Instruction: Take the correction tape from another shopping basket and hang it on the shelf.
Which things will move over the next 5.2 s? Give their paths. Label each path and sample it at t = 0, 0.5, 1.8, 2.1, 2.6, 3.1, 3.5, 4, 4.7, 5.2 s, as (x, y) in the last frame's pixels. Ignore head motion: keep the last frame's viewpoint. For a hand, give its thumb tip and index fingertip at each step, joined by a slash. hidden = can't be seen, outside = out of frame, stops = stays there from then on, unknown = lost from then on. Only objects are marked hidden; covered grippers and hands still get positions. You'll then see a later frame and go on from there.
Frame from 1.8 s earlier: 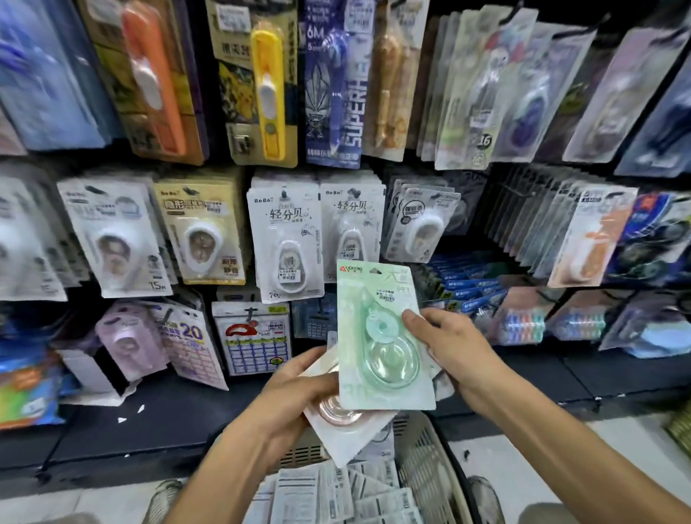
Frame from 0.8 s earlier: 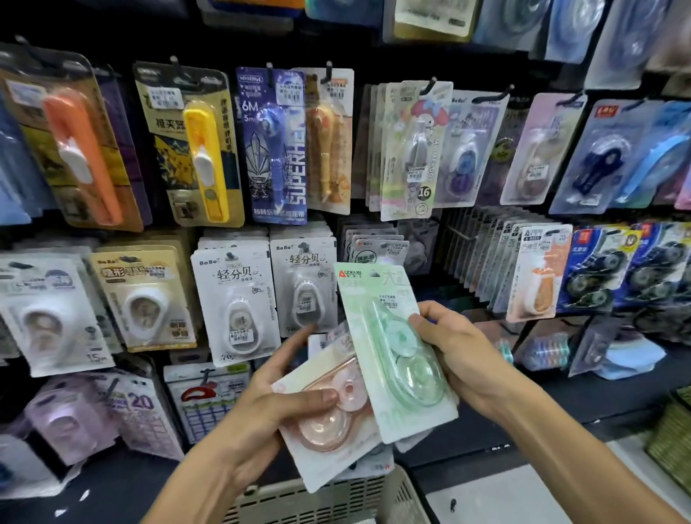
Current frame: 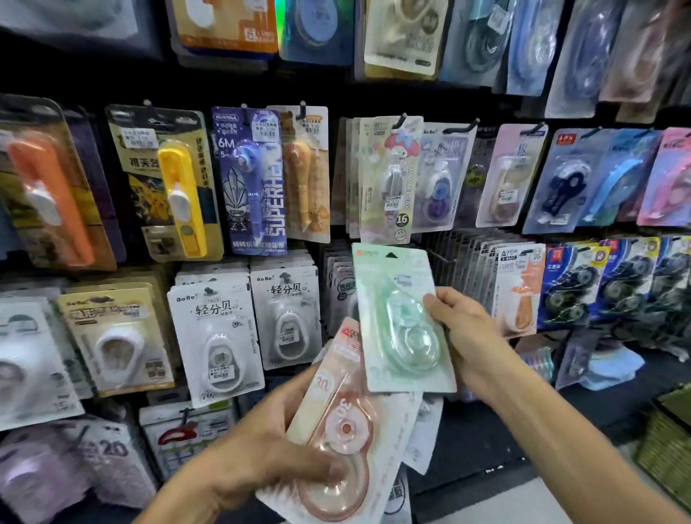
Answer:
green correction tape pack: (403, 321) (465, 309) (403, 276) stops
pink correction tape pack: (341, 434) (331, 403) (184, 358) (176, 354) (194, 346) (115, 330) (159, 334) (284, 348) (231, 360) (149, 367)
white correction tape pack: (423, 432) (431, 369) (298, 340) (271, 336) (235, 306) stops
white correction tape pack: (397, 495) (398, 457) (247, 384) (247, 389) (248, 399) (301, 333) (283, 326) (312, 416) (306, 332) (207, 374)
left hand: (337, 478)/(351, 369) (334, 449)/(344, 358) (194, 387)/(181, 330) (182, 383)/(166, 325) (187, 372)/(185, 320) (134, 343)/(134, 311) (178, 358)/(161, 338) (314, 420)/(306, 376) (237, 351)/(240, 336) (211, 371)/(205, 348)
right hand: (431, 300)/(424, 302) (484, 286)/(481, 293) (342, 341)/(337, 328) (340, 338)/(340, 319) (279, 345)/(290, 322) (322, 348)/(311, 348) (315, 334)/(308, 339) (298, 335)/(335, 320) (321, 350)/(327, 326) (241, 367)/(251, 344)

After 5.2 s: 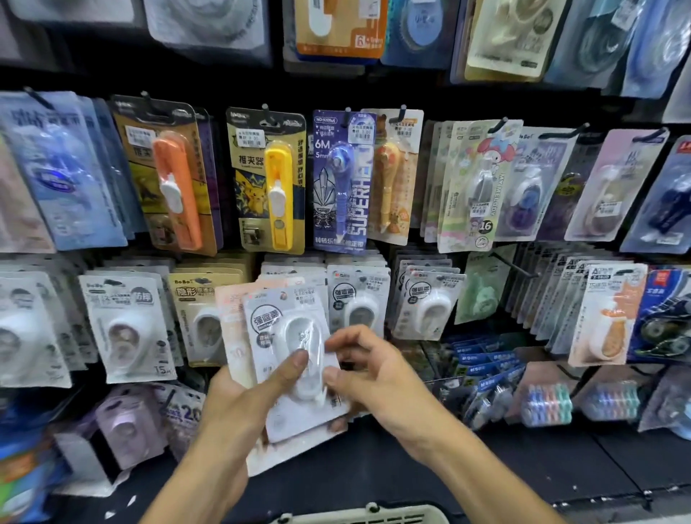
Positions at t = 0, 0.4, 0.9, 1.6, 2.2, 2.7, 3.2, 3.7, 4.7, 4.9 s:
pink correction tape pack: (240, 346) (231, 345) (235, 341) (279, 334) (316, 349) (410, 330) (544, 332) (479, 279) stops
white correction tape pack: (357, 303) (353, 310) (426, 312) (433, 307) hidden hidden hidden hidden hidden hidden
white correction tape pack: (296, 360) (287, 364) (294, 359) (336, 362) (450, 326) (444, 312) stops
left hand: (304, 357)/(293, 336) (309, 373)/(289, 336) (304, 364)/(292, 332) (350, 364)/(341, 336) (336, 336)/(330, 326) (400, 324)/(390, 322) (359, 349)/(350, 303) (334, 457)/(342, 446) outside outside
right hand: (325, 357)/(334, 336) (346, 331)/(373, 317) (431, 323)/(449, 315) (353, 383)/(361, 345) (458, 341)/(465, 320) (420, 369)/(426, 335) (563, 347)/(569, 337) (462, 468)/(456, 451) outside outside

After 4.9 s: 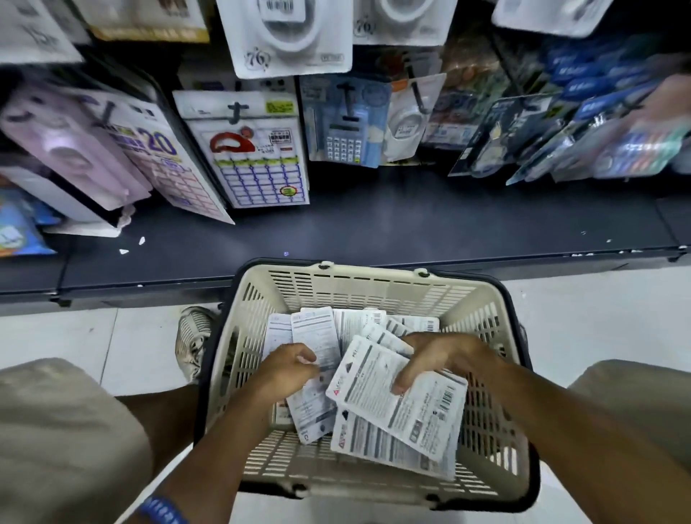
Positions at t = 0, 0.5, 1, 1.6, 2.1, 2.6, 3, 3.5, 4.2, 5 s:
light blue correction tape pack: (397, 395) (415, 399) outside hidden hidden hidden outside hidden hidden hidden
teal correction tape pack: hidden hidden (503, 326) (581, 112) (503, 82) outside (602, 2) outside (617, 60) outside
left hand: (319, 366)/(318, 361) (348, 383)/(334, 352) (466, 207)/(441, 163) (523, 117)/(552, 81) outside outside outside unknown
right hand: (397, 398)/(383, 375) (409, 397)/(388, 381) (475, 187)/(434, 187) outside unknown

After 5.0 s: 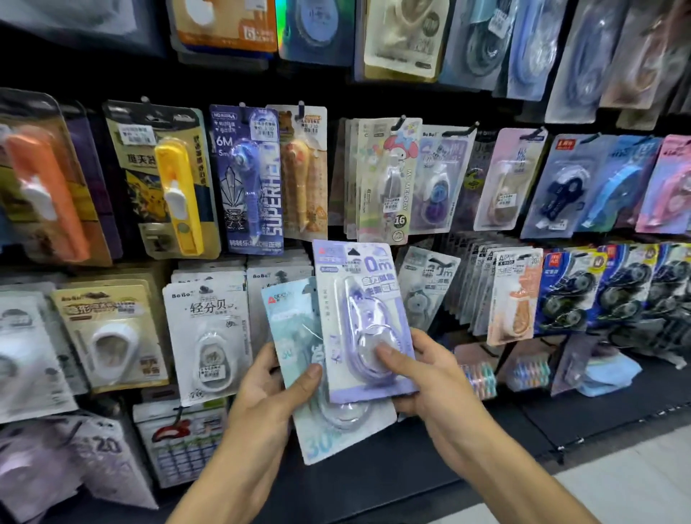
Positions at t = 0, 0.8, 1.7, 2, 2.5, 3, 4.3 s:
purple correction tape pack: (365, 321) (473, 313) (474, 314) (477, 315) (473, 303) (430, 294) hidden
teal correction tape pack: (318, 384) (309, 346) (309, 337) (312, 349) (314, 357) (339, 351) (425, 312)
left hand: (329, 371)/(314, 337) (299, 357)/(293, 322) (296, 348)/(290, 318) (299, 355)/(293, 325) (305, 362)/(298, 332) (338, 360)/(328, 329) outside
right hand: (377, 351)/(372, 332) (487, 342)/(490, 334) (501, 329)/(513, 321) (504, 330)/(515, 322) (498, 321)/(511, 315) (383, 375)/(388, 351) outside

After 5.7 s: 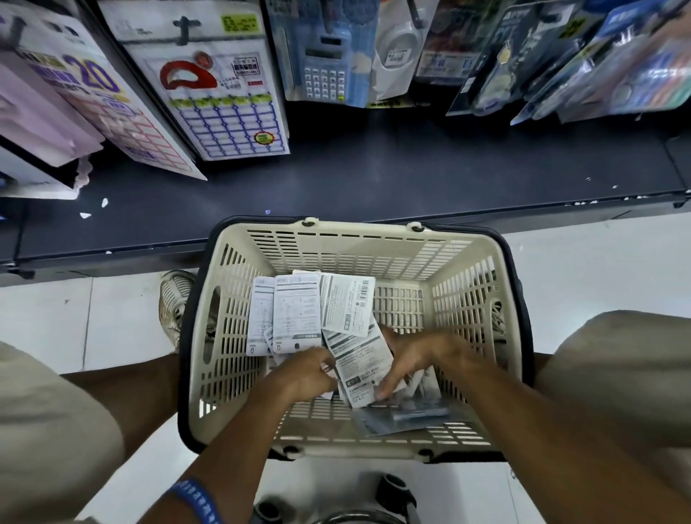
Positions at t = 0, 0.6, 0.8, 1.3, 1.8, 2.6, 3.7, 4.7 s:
peach pink correction tape pack: hidden hidden hidden (399, 357) (399, 367) (460, 365) outside outside
bunch of white-backed correction tape packs: hidden hidden hidden hidden hidden (405, 375) (525, 145) outside
left hand: (336, 381)/(339, 367) (394, 414)/(393, 374) (387, 400)/(397, 370) (386, 407)/(376, 381) (342, 366)/(335, 354) (380, 330)/(392, 339) outside outside
right hand: (378, 394)/(364, 333) (400, 348)/(401, 327) (410, 354)/(403, 334) (390, 360)/(387, 342) (380, 369)/(386, 346) (437, 359)/(433, 352) outside outside

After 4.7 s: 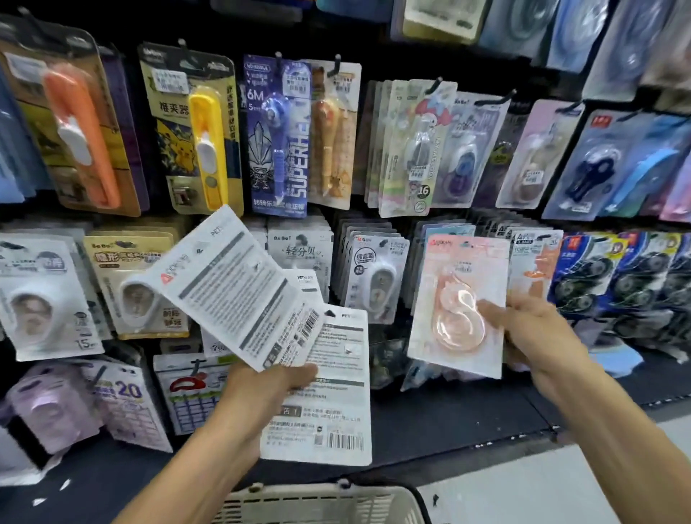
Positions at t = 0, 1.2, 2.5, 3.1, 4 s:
peach pink correction tape pack: (460, 306) hidden (446, 275) stops
purple 30m correction tape pack: (235, 290) (466, 281) (442, 505) (430, 490) (394, 475)
bunch of white-backed correction tape packs: (318, 384) (327, 378) (321, 503) (329, 479) (338, 398)
left hand: (314, 380)/(309, 354) (331, 383)/(317, 318) (324, 500)/(325, 442) (347, 484)/(322, 434) (378, 454)/(380, 425)
right hand: (477, 304)/(469, 305) (494, 288)/(482, 291) (467, 493)/(460, 489) (453, 501)/(440, 495) (357, 415)/(366, 406)

